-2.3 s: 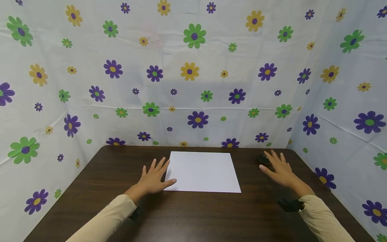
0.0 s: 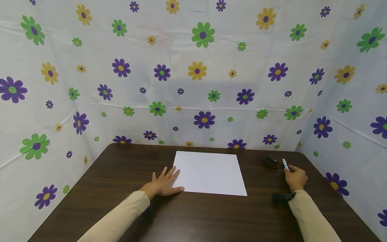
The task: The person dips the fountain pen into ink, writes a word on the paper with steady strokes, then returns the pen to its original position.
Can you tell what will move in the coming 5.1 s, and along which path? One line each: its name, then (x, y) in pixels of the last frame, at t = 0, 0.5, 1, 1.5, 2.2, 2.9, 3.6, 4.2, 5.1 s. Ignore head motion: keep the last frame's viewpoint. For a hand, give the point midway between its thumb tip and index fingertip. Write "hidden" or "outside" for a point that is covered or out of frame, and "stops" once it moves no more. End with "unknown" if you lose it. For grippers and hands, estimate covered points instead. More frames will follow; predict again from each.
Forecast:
light blue fountain pen: (286, 165) (287, 165) (287, 170) (285, 167) (292, 164) (294, 167) (293, 167) (289, 159) (281, 159)
right hand: (291, 169) (292, 169) (293, 165) (290, 164) (290, 160) (287, 162) (284, 163) (282, 159) (276, 162)

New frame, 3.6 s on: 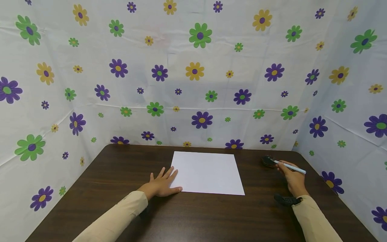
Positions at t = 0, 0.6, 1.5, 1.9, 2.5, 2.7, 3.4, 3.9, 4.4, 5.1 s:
light blue fountain pen: (290, 166) (286, 158) (278, 158) (280, 158) (279, 158) (280, 158) (279, 159) (276, 156) (250, 153) (214, 158)
right hand: (281, 163) (279, 158) (273, 162) (276, 162) (277, 163) (280, 164) (275, 162) (270, 156) (241, 154) (206, 163)

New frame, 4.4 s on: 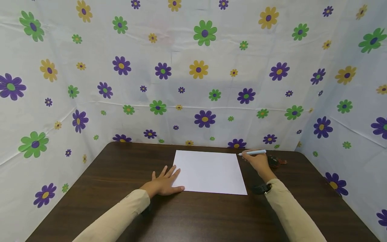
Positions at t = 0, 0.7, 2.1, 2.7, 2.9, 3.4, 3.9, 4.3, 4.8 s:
light blue fountain pen: (253, 153) (216, 157) (212, 158) (217, 157) (219, 158) (223, 158) (227, 158) (227, 158) (222, 154)
right hand: (243, 154) (209, 162) (205, 163) (211, 163) (213, 163) (217, 164) (222, 164) (221, 164) (215, 158)

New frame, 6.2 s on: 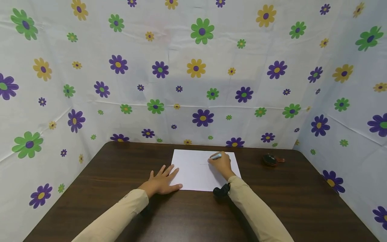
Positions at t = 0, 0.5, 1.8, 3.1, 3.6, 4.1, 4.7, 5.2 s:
light blue fountain pen: (215, 157) (215, 159) (212, 166) (217, 160) (217, 160) (216, 162) (220, 163) (225, 164)
right hand: (209, 161) (209, 164) (206, 171) (210, 164) (211, 166) (211, 167) (215, 170) (220, 173)

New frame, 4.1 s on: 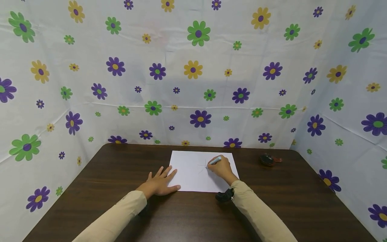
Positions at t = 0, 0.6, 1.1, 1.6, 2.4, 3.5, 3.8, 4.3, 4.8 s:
light blue fountain pen: (214, 162) (218, 163) (222, 165) (223, 166) (225, 163) (250, 159) (254, 158) (258, 159) (265, 164)
right hand: (208, 167) (213, 171) (217, 174) (219, 174) (218, 169) (244, 156) (252, 155) (259, 154) (266, 157)

